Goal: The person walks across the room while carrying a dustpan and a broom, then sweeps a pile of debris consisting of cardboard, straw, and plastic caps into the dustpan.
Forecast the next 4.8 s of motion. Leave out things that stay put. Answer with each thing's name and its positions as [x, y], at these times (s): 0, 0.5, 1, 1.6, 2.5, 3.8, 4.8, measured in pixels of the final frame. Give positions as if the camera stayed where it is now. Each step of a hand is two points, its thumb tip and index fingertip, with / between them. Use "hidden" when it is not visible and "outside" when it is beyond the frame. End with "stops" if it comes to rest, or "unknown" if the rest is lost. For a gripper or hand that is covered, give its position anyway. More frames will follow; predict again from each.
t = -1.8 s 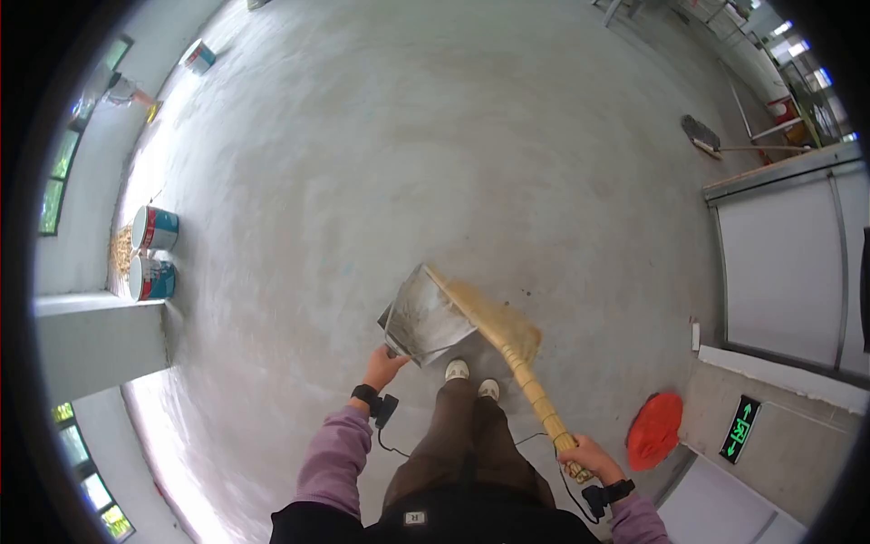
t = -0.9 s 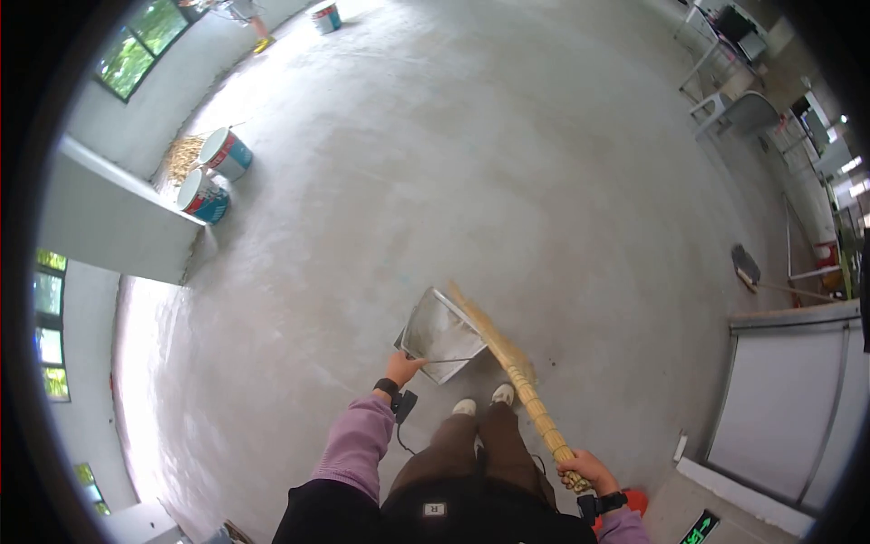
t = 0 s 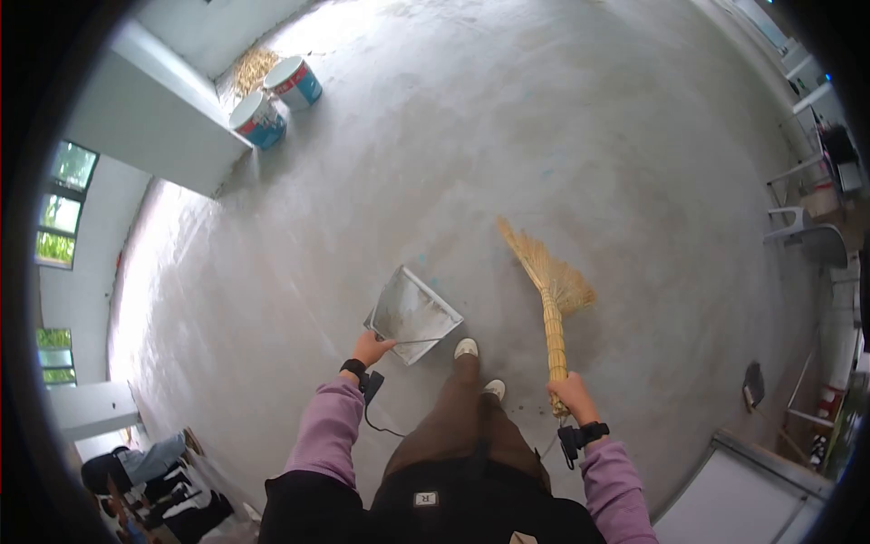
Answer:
metal dustpan with long handle: [412, 314] [405, 300] [410, 308] [400, 310] [382, 339] [363, 345] [479, 364]
straw broom: [552, 307] [517, 297] [554, 346] [505, 363] [506, 308] [473, 390] [694, 454]
left hand: [393, 342]/[381, 341] [384, 328]/[372, 327] [395, 328]/[382, 325] [386, 337]/[374, 337] [363, 362]/[356, 363] [365, 388]/[357, 392] [428, 386]/[420, 396]
right hand: [552, 385]/[556, 385] [540, 377]/[546, 377] [558, 443]/[565, 437] [546, 454]/[550, 449] [545, 404]/[550, 404] [553, 473]/[560, 463] [706, 448]/[708, 445]

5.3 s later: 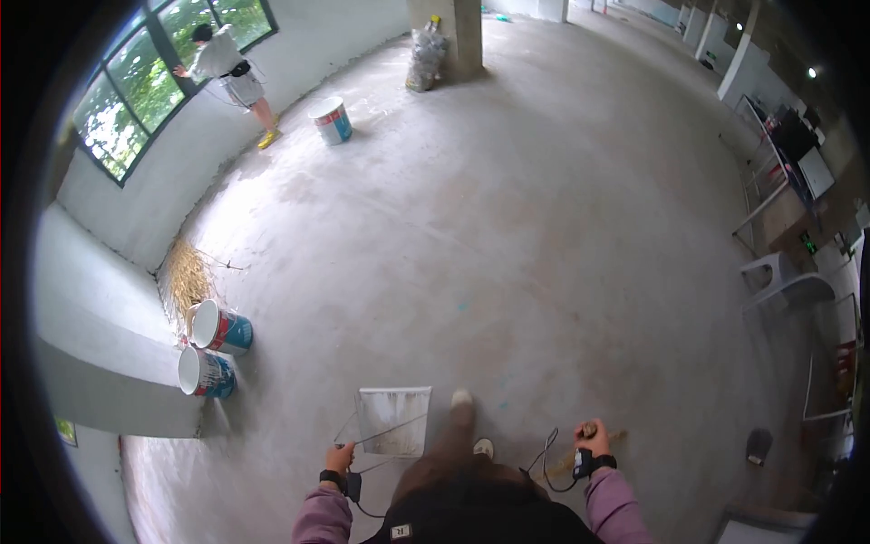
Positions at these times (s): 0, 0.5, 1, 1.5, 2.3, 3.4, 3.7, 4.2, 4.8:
metal dustpan with long handle: [393, 422] [416, 324] [415, 253] [411, 215] [419, 148] [417, 143] [418, 140] stops
straw broom: [585, 447] [578, 300] [516, 184] [501, 125] [475, 106] [472, 134] [481, 119] stops
left hand: [352, 442]/[351, 450] [379, 340]/[377, 349] [382, 276]/[378, 288] [378, 222]/[375, 230] [404, 154]/[396, 161] [410, 148]/[403, 154] [409, 142]/[403, 148] stops
right hand: [591, 420]/[589, 423] [567, 292]/[567, 296] [506, 192]/[509, 196] [521, 132]/[517, 138] [484, 109]/[482, 112] [501, 124]/[504, 128] [503, 116]/[506, 119] [503, 126]/[508, 128] [497, 134]/[502, 133]

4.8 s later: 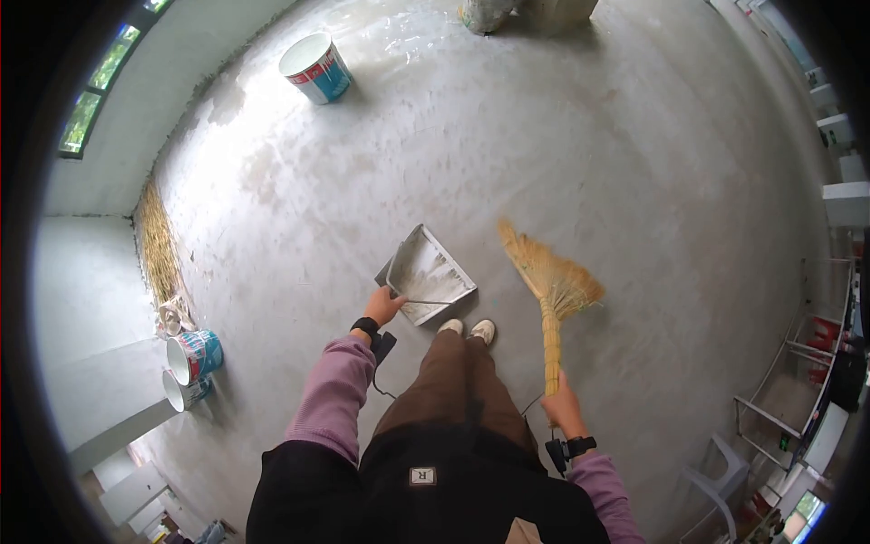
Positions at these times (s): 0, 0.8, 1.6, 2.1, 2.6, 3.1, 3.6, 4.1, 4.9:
metal dustpan with long handle: [426, 275] [426, 276] [555, 285] [641, 222] [709, 181] [727, 152] [734, 140] [744, 113] [765, 106]
straw broom: [551, 310] [563, 362] [650, 455] [708, 413] [777, 324] [793, 257] [801, 194] [800, 165] [809, 152]
left hand: [405, 300]/[393, 300] [404, 303]/[393, 304] [521, 272]/[504, 278] [612, 203]/[602, 206] [698, 150]/[689, 149] [722, 126]/[716, 125] [730, 113]/[726, 113] [740, 93]/[738, 91] [762, 89]/[760, 87]
right hand: [548, 400]/[562, 374] [550, 457]/[563, 440] [646, 453]/[653, 447] [711, 407]/[715, 405] [782, 322]/[779, 324] [797, 250]/[796, 249] [804, 191]/[803, 190] [803, 165]/[802, 165] [814, 160]/[810, 158]

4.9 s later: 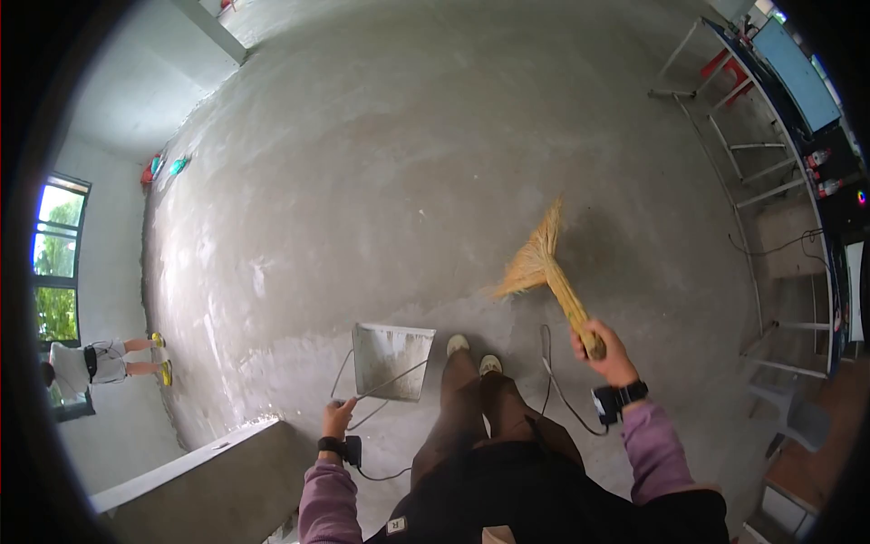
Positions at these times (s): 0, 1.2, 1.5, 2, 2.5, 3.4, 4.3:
metal dustpan with long handle: [391, 362] [420, 252] [422, 254] [408, 252] [403, 164] [449, 37] [444, 26]
straw broom: [553, 272] [489, 313] [539, 294] [613, 281] [588, 121] [547, 12] outside
left hand: [353, 399]/[351, 413] [408, 285]/[396, 286] [404, 289]/[392, 290] [380, 268]/[370, 280] [370, 174]/[366, 186] [428, 41]/[419, 49] [431, 28]/[421, 35]
right hand: [589, 326]/[574, 330] [534, 412]/[538, 404] [558, 395]/[563, 392] [605, 299]/[612, 288] [558, 138]/[562, 129] [549, 17]/[550, 19] outside

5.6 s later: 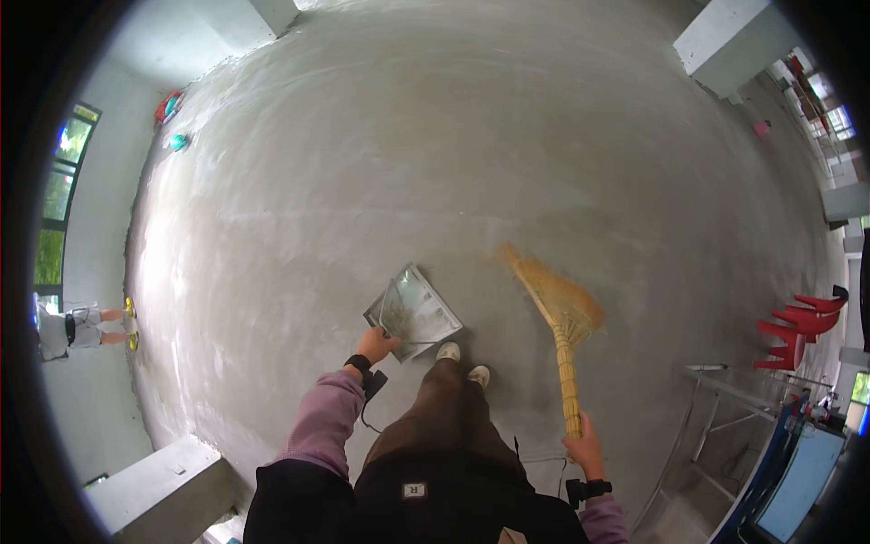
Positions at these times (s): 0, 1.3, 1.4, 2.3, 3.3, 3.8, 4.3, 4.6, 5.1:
metal dustpan with long handle: [413, 313] [391, 320] [388, 321] [443, 315] [605, 175] [669, 146] [703, 140] [711, 138] [742, 124]
straw broom: [564, 340] [506, 324] [491, 332] [642, 368] [701, 327] [739, 280] [779, 227] [782, 214] [787, 183]
left hand: [397, 342]/[384, 341] [377, 351]/[364, 354] [377, 353]/[365, 355] [403, 326]/[392, 333] [581, 154]/[571, 161] [650, 124]/[644, 125] [691, 112]/[687, 112] [703, 110]/[700, 111] [734, 103]/[731, 103]
right hand: [569, 437]/[582, 411] [520, 403]/[532, 375] [521, 415]/[528, 386] [628, 406]/[624, 406] [707, 325]/[704, 323] [744, 275]/[745, 279] [785, 232]/[783, 232] [790, 224]/[789, 224] [788, 182]/[788, 183]

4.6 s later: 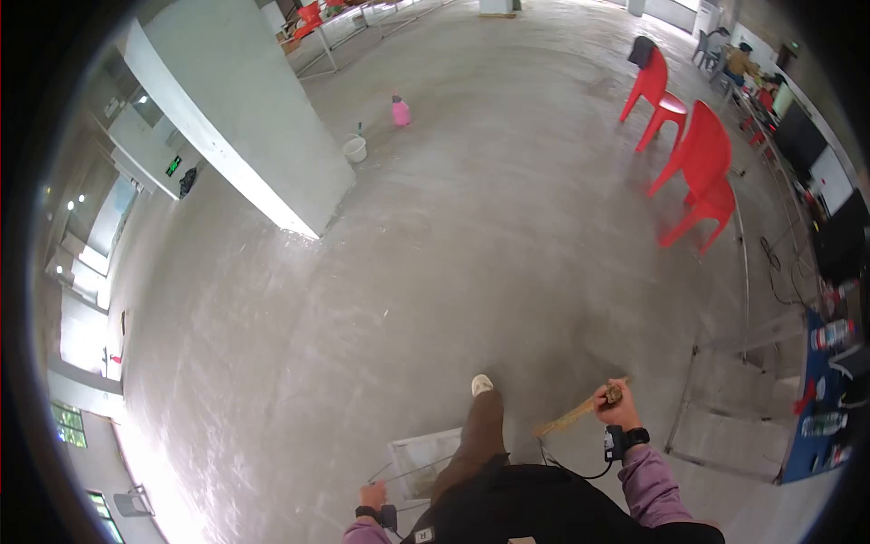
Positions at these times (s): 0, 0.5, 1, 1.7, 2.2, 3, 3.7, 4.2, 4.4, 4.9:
metal dustpan with long handle: [426, 464] [390, 336] [353, 260] [322, 232] [320, 232] [309, 247] [301, 259] [307, 260] stops
straw broom: [587, 407] [523, 281] [394, 162] [385, 155] [359, 202] [363, 162] [350, 227] [354, 202] [343, 188] [342, 223]
left hand: [381, 478]/[385, 488] [351, 376]/[354, 386] [321, 286]/[321, 297] [309, 249]/[305, 261] [309, 249]/[306, 260] [297, 266]/[296, 276] [294, 279]/[293, 289] [299, 279]/[297, 291] [300, 277]/[298, 289] [301, 273]/[299, 284]
right hand: [612, 379]/[611, 386] [519, 265]/[521, 272] [391, 172]/[396, 176] [393, 171]/[396, 175] [379, 214]/[387, 213] [377, 177]/[382, 177] [388, 223]/[389, 217] [383, 202]/[390, 200] [359, 203]/[365, 202] [382, 213]/[384, 214]

